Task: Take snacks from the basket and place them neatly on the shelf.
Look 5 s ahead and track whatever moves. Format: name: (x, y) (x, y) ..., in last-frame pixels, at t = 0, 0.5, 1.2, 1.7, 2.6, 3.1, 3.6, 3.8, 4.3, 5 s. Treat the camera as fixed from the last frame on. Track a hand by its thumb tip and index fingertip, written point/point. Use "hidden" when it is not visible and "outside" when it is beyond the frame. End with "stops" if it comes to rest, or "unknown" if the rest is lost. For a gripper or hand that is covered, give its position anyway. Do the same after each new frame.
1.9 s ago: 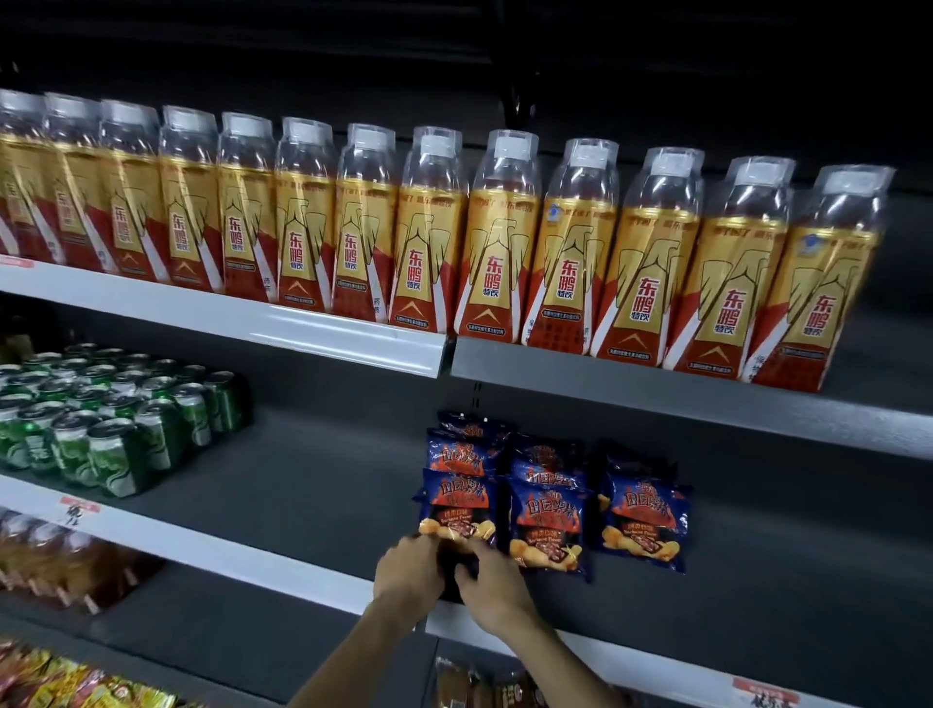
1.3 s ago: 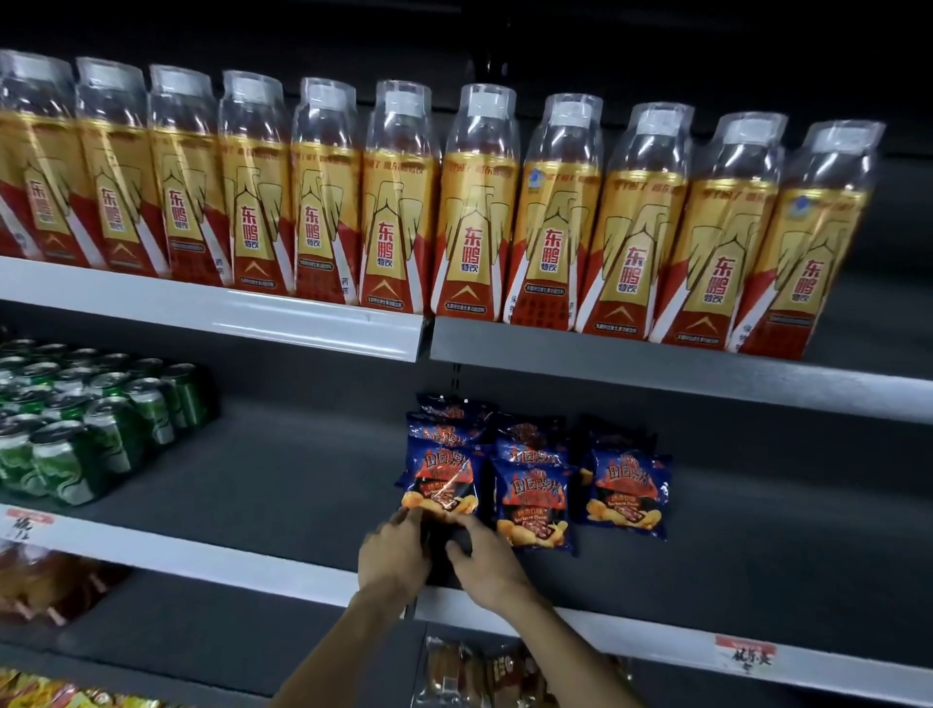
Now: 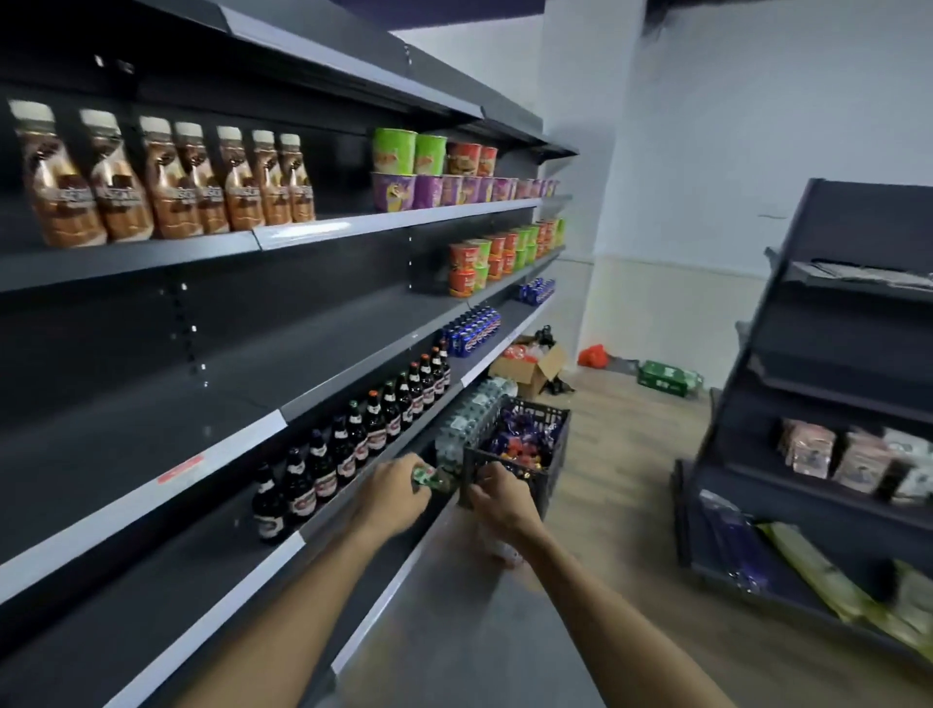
blue chip bag: hidden hidden hidden hidden hidden (499, 429) (494, 423) (500, 412) (493, 367) (455, 342)
blue chip bag: hidden hidden hidden hidden hidden hidden (515, 425) (524, 404) (516, 359) (469, 318)
left hand: (426, 484)/(425, 465) (501, 418)/(501, 405) (514, 370)/(512, 362) (509, 370)/(505, 364) (503, 407)/(502, 403) (499, 436)/(498, 428) (490, 430)/(492, 425) (492, 419)/(490, 407) (488, 361)/(489, 357) (434, 336)/(440, 329)
right hand: (473, 486)/(477, 485) (534, 413)/(538, 415) (543, 361)/(550, 361) (532, 362)/(536, 362) (511, 398)/(512, 397) (508, 432)/(505, 426) (514, 421)/(517, 424) (525, 404)/(525, 392) (517, 358)/(519, 359) (466, 305)/(467, 306)

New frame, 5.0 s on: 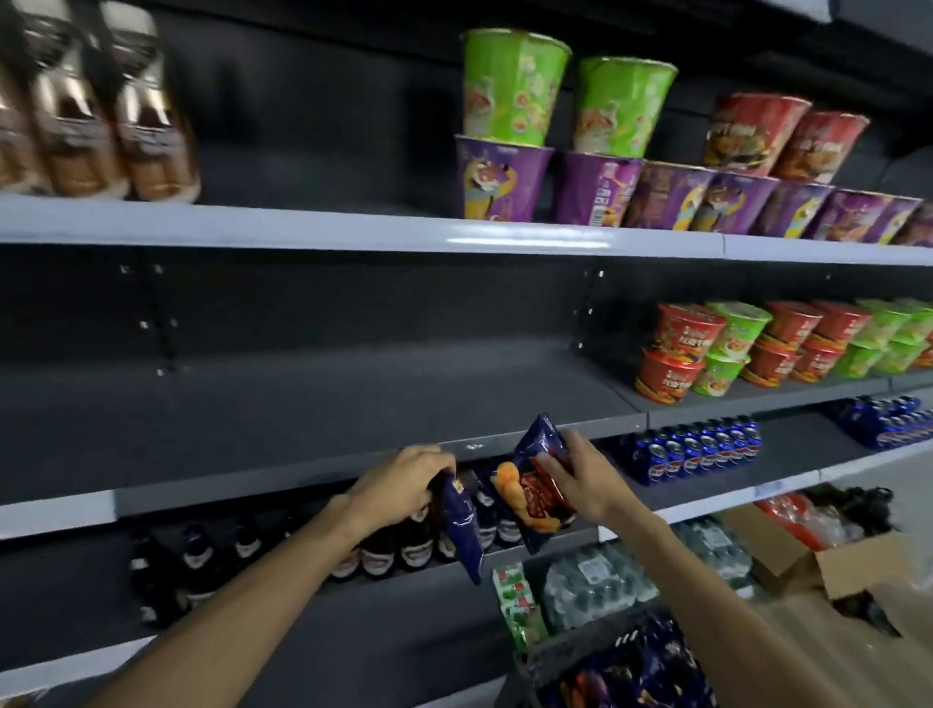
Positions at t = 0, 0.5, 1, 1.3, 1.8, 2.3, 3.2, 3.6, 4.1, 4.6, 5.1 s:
blue chip bag: (461, 523) (44, 566) outside outside outside outside outside outside outside outside outside
blue chip bag: (534, 483) (185, 490) outside outside outside outside outside outside outside outside outside
left hand: (423, 489)/(445, 479) (18, 531)/(39, 511) outside outside outside outside outside outside outside outside outside
right hand: (538, 453)/(550, 452) (200, 507)/(220, 478) outside outside outside outside outside outside outside outside outside

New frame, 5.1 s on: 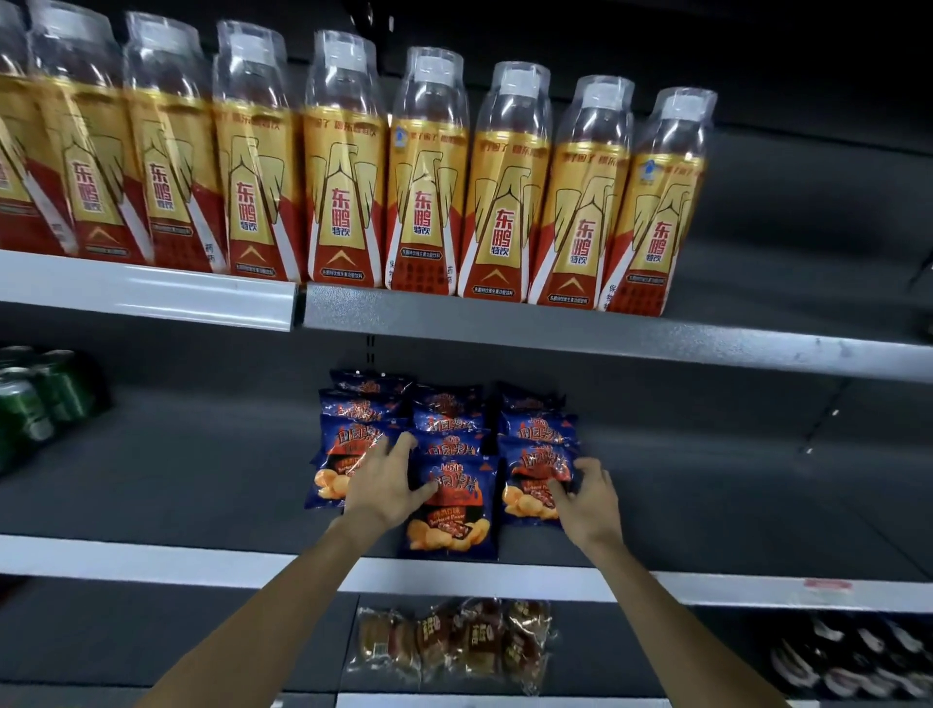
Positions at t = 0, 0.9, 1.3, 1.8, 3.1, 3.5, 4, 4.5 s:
left hand: (438, 483)/(415, 444) outside outside outside outside outside outside outside
right hand: (551, 482)/(571, 467) outside outside outside outside outside outside outside

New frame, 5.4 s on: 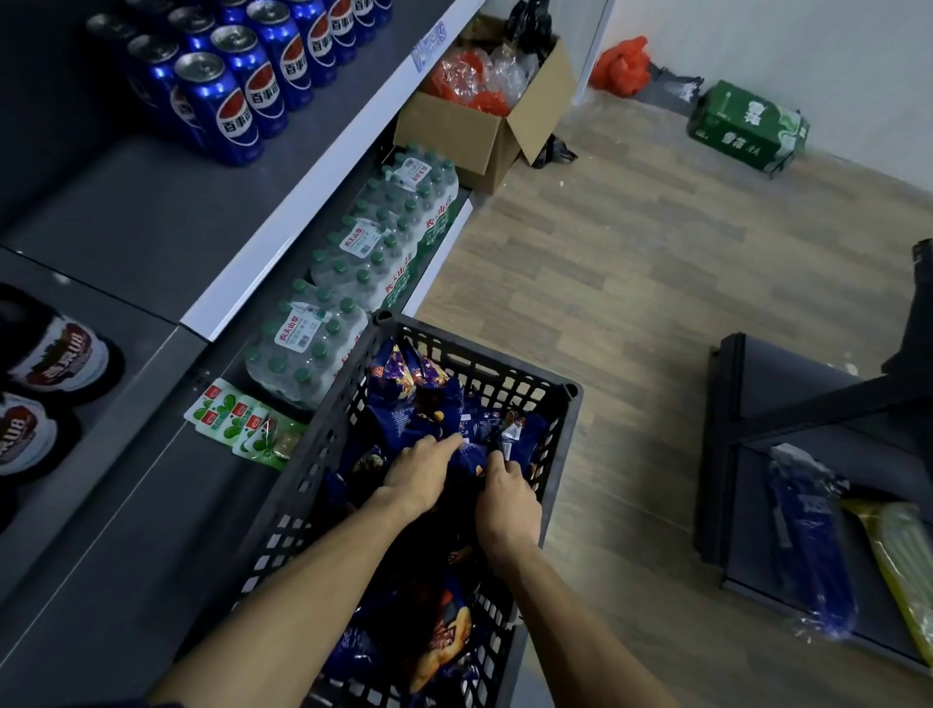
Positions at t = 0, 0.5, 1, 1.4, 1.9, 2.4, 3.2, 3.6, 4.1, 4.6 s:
blue chip bag: (458, 455) (435, 411) outside hidden hidden hidden hidden hidden hidden hidden
blue chip bag: (493, 450) (471, 452) (380, 171) hidden hidden hidden hidden hidden hidden hidden
left hand: (437, 462)/(457, 442) (421, 403)/(440, 371) outside unknown
right hand: (489, 486)/(491, 461) (494, 429)/(494, 398) outside unknown

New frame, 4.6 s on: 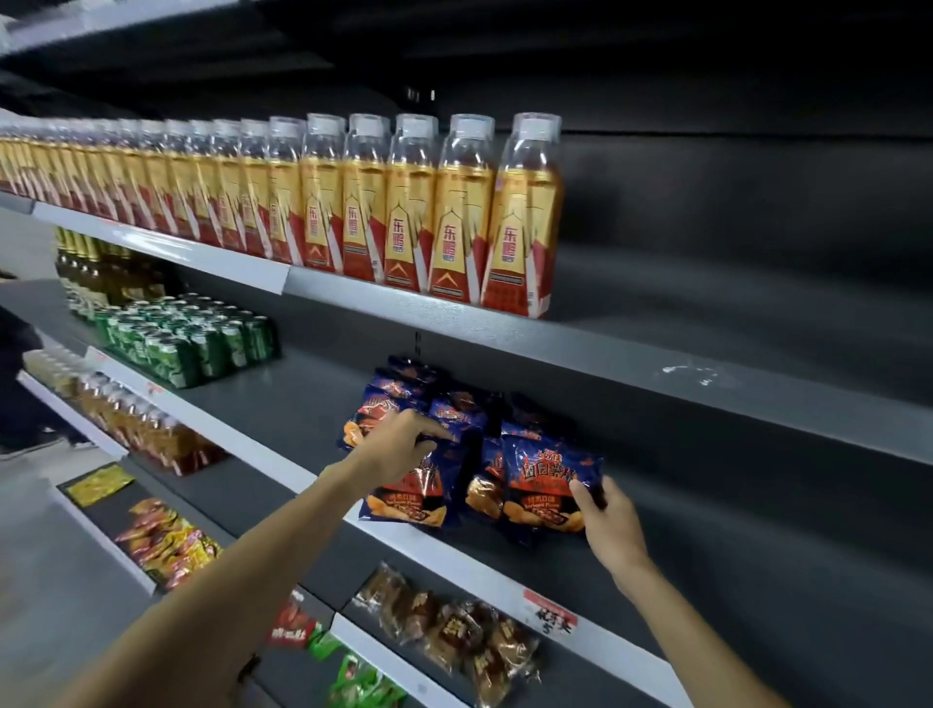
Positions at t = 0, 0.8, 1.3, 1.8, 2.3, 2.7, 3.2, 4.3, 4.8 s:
blue chip bag: (410, 485) (325, 429) (334, 440) (333, 443) (330, 439) (321, 435) hidden hidden hidden
blue chip bag: (548, 486) (486, 480) (481, 502) (474, 500) (470, 499) (469, 502) (469, 502) hidden hidden
left hand: (429, 442)/(449, 435) (356, 396)/(374, 398) (365, 411)/(382, 413) (360, 425)/(375, 407) (345, 447)/(360, 421) (410, 453)/(429, 427) outside/(806, 694) unknown
right hand: (569, 474)/(586, 474) (510, 478)/(516, 488) (505, 497)/(510, 512) (485, 503)/(522, 497) (473, 512)/(510, 508) (502, 514)/(547, 513) outside unknown

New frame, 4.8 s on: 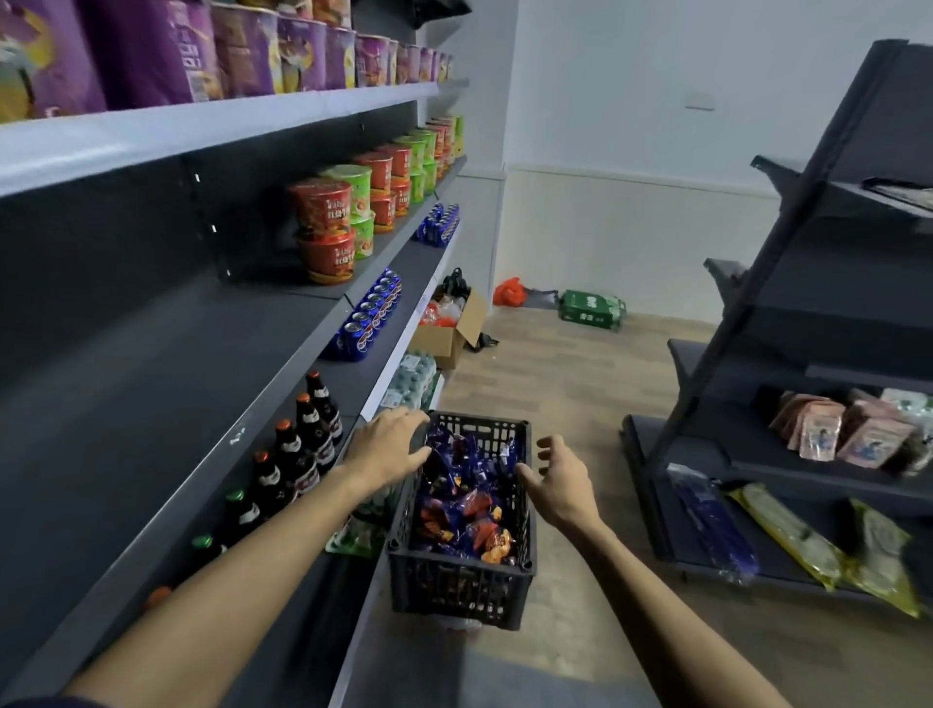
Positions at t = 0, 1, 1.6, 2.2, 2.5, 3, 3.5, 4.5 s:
blue chip bag: hidden (441, 438) (441, 438) (442, 434) (441, 435) (442, 436) (458, 408) (457, 337)
blue chip bag: hidden (461, 436) (461, 436) (460, 430) (460, 434) (462, 433) (484, 411) (497, 325)
left hand: (433, 443)/(430, 416) (447, 395)/(444, 382) (447, 427)/(443, 415) (448, 440)/(439, 423) (451, 434)/(442, 426) (446, 436)/(431, 427) (455, 399)/(453, 394) (458, 329)/(457, 320)
right hand: (515, 462)/(535, 448) (470, 400)/(479, 393) (470, 434)/(475, 424) (462, 436)/(464, 421) (462, 439)/(463, 425) (465, 435)/(468, 425) (484, 402)/(482, 403) (509, 322)/(503, 318)

